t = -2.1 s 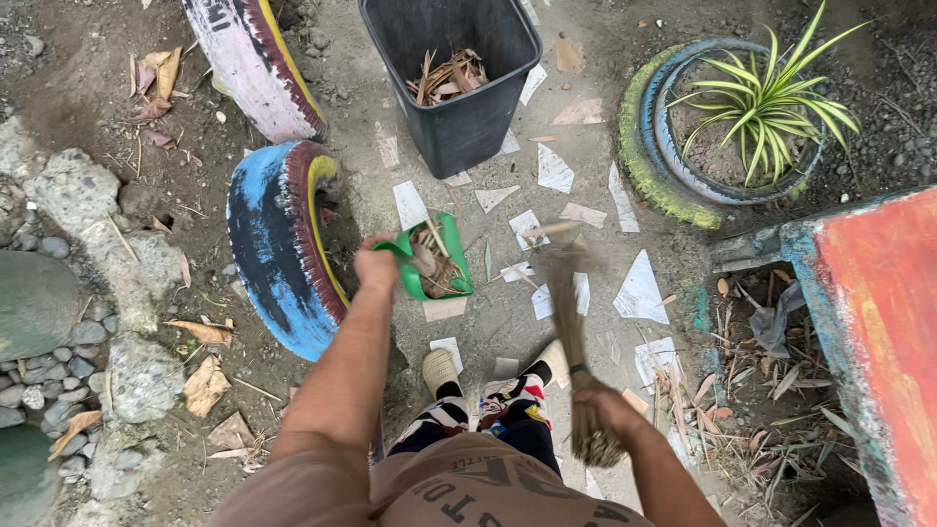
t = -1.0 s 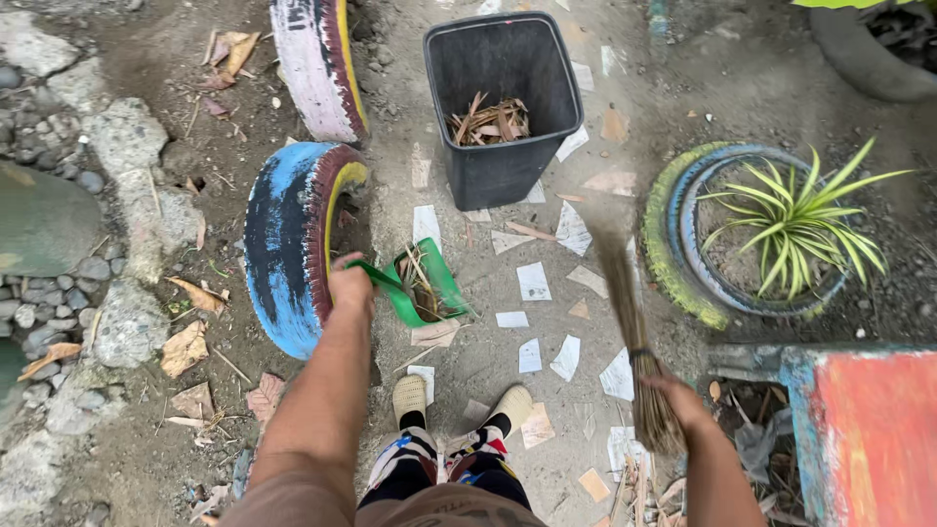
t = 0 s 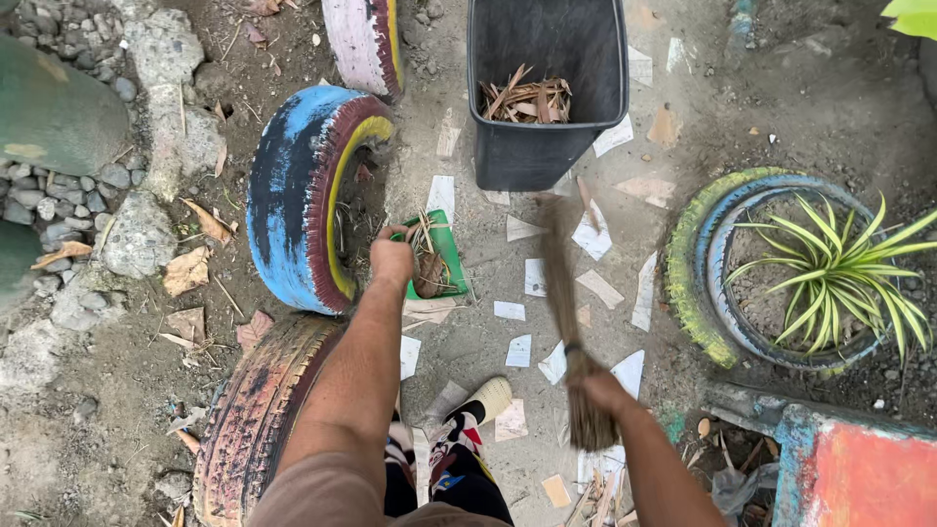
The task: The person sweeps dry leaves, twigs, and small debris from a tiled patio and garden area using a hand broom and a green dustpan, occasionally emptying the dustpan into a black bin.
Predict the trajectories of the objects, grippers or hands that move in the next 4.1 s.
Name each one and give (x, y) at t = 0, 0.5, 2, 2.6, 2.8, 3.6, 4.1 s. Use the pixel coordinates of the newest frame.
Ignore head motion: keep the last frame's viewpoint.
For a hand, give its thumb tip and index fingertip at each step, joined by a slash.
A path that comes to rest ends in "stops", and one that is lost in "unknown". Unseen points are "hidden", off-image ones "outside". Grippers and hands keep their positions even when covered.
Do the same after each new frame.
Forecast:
green dustpan: (433, 258) (432, 266) (359, 362) (407, 281) (426, 243) (432, 227) (396, 300)
stick hand broom: (572, 334) (607, 337) (445, 493) (641, 374) (615, 313) (530, 344) (555, 351)
left hand: (401, 253)/(405, 235) (403, 260)/(409, 241) (321, 353)/(324, 340) (324, 279)/(332, 259) (360, 256)/(369, 234) (395, 237)/(400, 221) (314, 344)/(316, 323)
right hand: (565, 384)/(579, 356) (599, 379)/(608, 368) outside/(461, 512) (642, 411)/(634, 411) (602, 346)/(605, 358) (560, 406)/(569, 377) (561, 403)/(569, 391)

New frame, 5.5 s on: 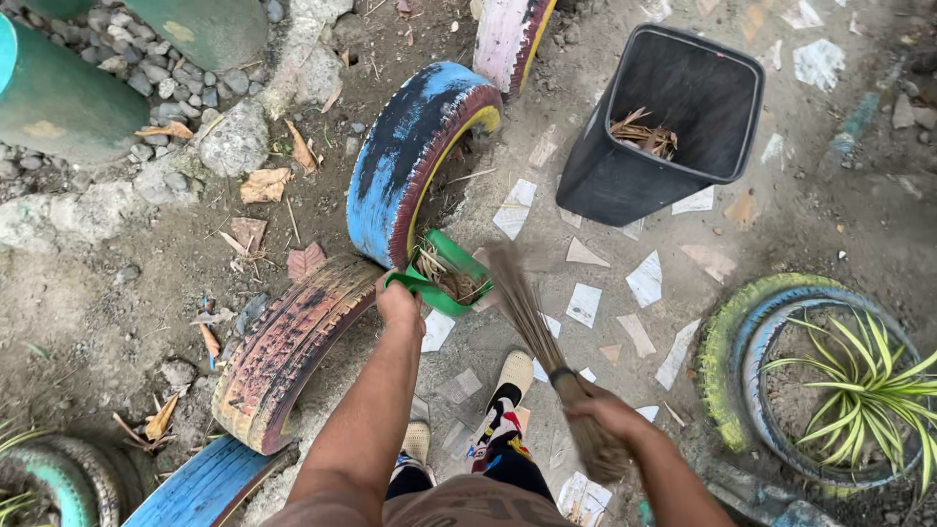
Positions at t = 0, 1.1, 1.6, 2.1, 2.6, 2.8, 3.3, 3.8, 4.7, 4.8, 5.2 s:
green dustpan: (444, 275) (449, 257) (447, 267) (447, 274) (432, 289) (428, 292) (423, 316) (412, 379) (399, 371) (396, 364) (388, 352)
stick hand broom: (553, 363) (497, 255) (509, 281) (567, 320) (509, 413) (548, 450) outside outside (520, 372) (504, 332) (515, 404)
left hand: (397, 284)/(394, 270) (410, 283)/(408, 263) (418, 278)/(416, 258) (417, 279)/(419, 261) (402, 297)/(408, 275) (395, 309)/(397, 285) (379, 335)/(382, 311) (380, 384)/(385, 361) (355, 380)/(346, 359) (360, 383)/(351, 362) (371, 382)/(359, 363)
right hand: (572, 415)/(577, 387) (506, 290)/(508, 268) (538, 311)/(538, 282) (613, 352)/(606, 341) (530, 475)/(531, 468) (545, 513)/(543, 515) outside outside (525, 425)/(547, 386) (494, 367)/(521, 333) (538, 461)/(540, 436)

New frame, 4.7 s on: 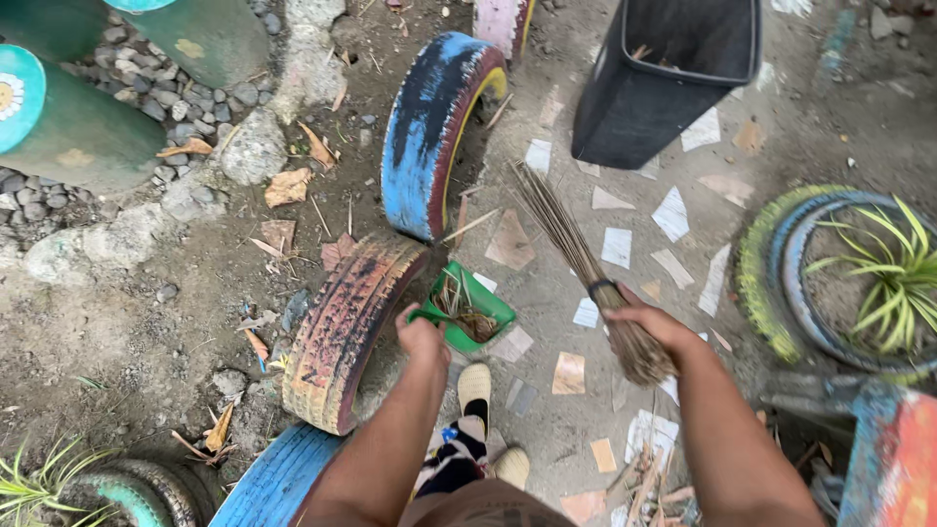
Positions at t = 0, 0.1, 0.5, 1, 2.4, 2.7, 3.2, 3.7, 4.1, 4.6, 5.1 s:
green dustpan: (466, 309) (462, 302) (453, 290) (462, 310) (422, 451) (410, 463) (388, 461) (407, 413) (436, 359) (446, 338) (444, 337)
stick hand broom: (591, 275) (565, 246) (588, 314) (555, 378) outside outside outside outside (555, 453) (668, 329) (612, 395)
left hand: (425, 324)/(414, 305) (431, 325)/(419, 306) (443, 321)/(428, 305) (439, 334)/(427, 315) (385, 462)/(388, 436) (366, 475)/(375, 446) (345, 454)/(350, 434) (333, 413)/(340, 392) (386, 381)/(386, 358) (407, 377)/(404, 354) (406, 382)/(401, 360)
right hand: (609, 316)/(617, 289) (565, 275)/(580, 249) (624, 355)/(616, 340) (574, 421)/(576, 382) outside outside outside outside (567, 511)/(576, 496) (670, 357)/(667, 360) (660, 435)/(651, 395)

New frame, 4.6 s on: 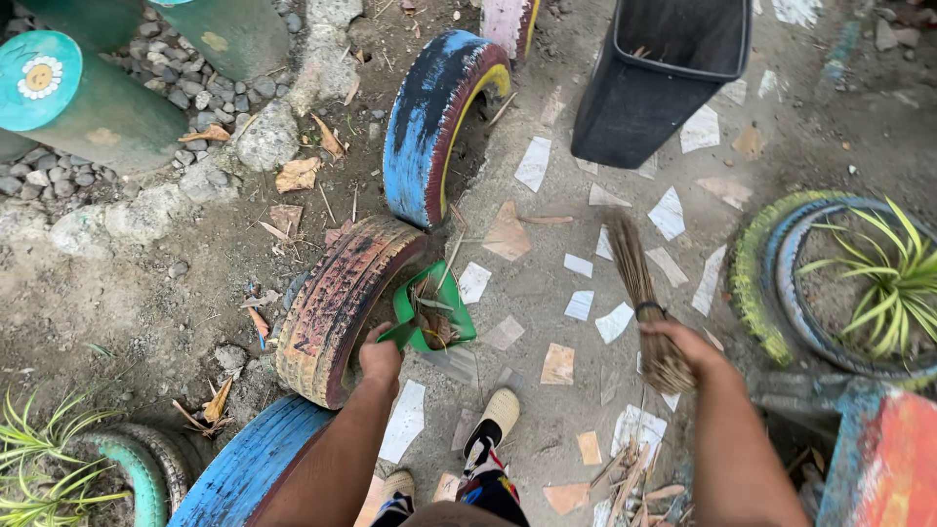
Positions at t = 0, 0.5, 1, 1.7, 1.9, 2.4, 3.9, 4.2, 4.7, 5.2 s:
green dustpan: (432, 309) (429, 307) (425, 305) (408, 320) (381, 355) (390, 363) (640, 441) (643, 439) (652, 440) (643, 443)
stick hand broom: (644, 302) (585, 362) (548, 373) (540, 447) (507, 371) outside outside outside outside outside
left hand: (392, 343)/(391, 322) (391, 347)/(387, 327) (395, 349)/(391, 325) (370, 346)/(363, 319) (347, 356)/(339, 331) (362, 359)/(369, 336) (632, 403)/(651, 396) (641, 404)/(661, 398) (650, 411)/(673, 409) (621, 401)/(639, 396)
right hand: (644, 327)/(643, 333) (627, 396)/(625, 365) (582, 421)/(574, 376) (544, 505)/(565, 469) (487, 419)/(516, 396) outside outside outside outside outside

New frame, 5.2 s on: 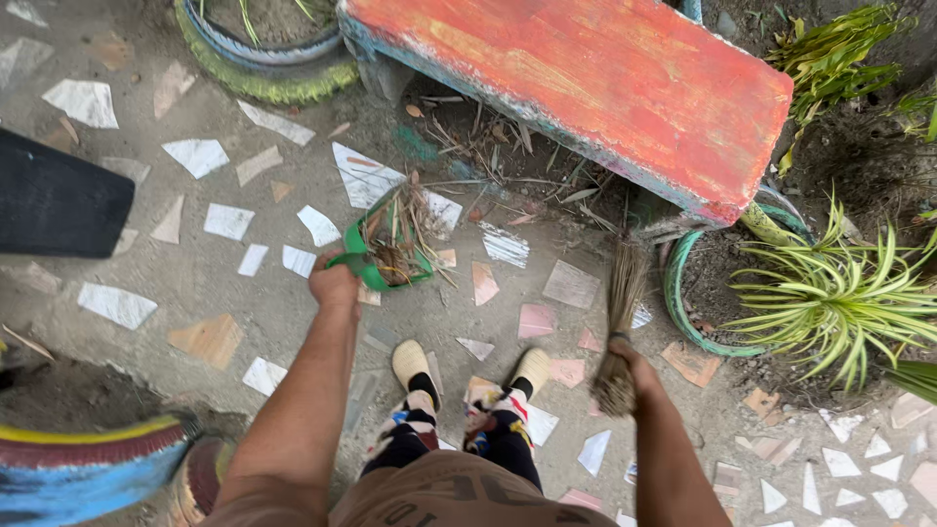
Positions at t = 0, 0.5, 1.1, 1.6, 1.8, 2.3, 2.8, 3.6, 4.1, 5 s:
green dustpan: (388, 246) (474, 256) (541, 246) (529, 233) (509, 208) (501, 194) (504, 185) (509, 219) (464, 289) (352, 304)
stick hand broom: (621, 328) (667, 305) (677, 283) (667, 282) (663, 260) (629, 276) (597, 240) (656, 281) (673, 278) (496, 346)
left hand: (345, 266)/(339, 247) (413, 282)/(405, 263) (489, 271)/(488, 253) (467, 245)/(472, 233) (462, 236)/(456, 219) (469, 217)/(462, 194) (471, 215)/(465, 201) (475, 263)/(465, 246) (427, 335)/(413, 317) (356, 318)/(342, 300)
right hand: (611, 347)/(601, 364) (668, 338)/(657, 341) (679, 309)/(671, 326) (664, 306)/(669, 301) (683, 288)/(675, 277) (645, 308)/(637, 314) (597, 270)/(598, 265) (697, 307)/(687, 292) (705, 307)/(689, 299) (510, 377)/(518, 376)

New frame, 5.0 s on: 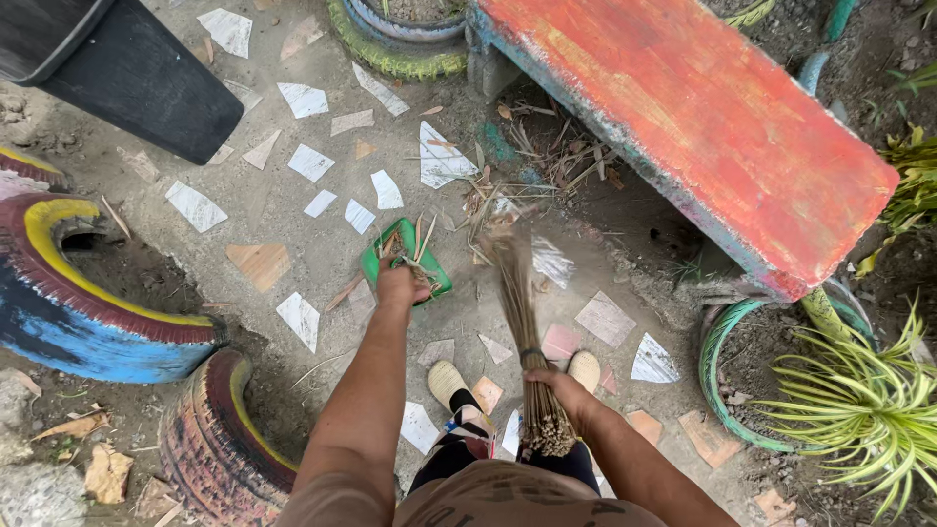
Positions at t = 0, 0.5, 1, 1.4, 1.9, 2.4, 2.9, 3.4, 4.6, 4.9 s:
green dustpan: (406, 262) (395, 269) (397, 270) (399, 262) (402, 255) (393, 279) (386, 326) (378, 345) (361, 362) (364, 343)
stick hand broom: (527, 344) (548, 381) (581, 326) (585, 329) (545, 309) (549, 263) (488, 196) (585, 301) (554, 323) (522, 286)
left hand: (405, 275)/(397, 256) (378, 278)/(373, 259) (377, 281)/(374, 263) (376, 279)/(373, 261) (390, 269)/(386, 255) (357, 361)/(349, 345) (355, 388)/(339, 386) (333, 404)/(336, 389) (330, 400)/(326, 387) (330, 386)/(328, 376)
right hand: (532, 376)/(538, 381) (544, 383)/(536, 410) (597, 346)/(591, 362) (611, 348)/(607, 364) (568, 324)/(570, 330) (580, 261)/(596, 260) (499, 224)/(515, 223) (642, 324)/(630, 295) (593, 344)/(589, 325) (535, 309)/(552, 300)

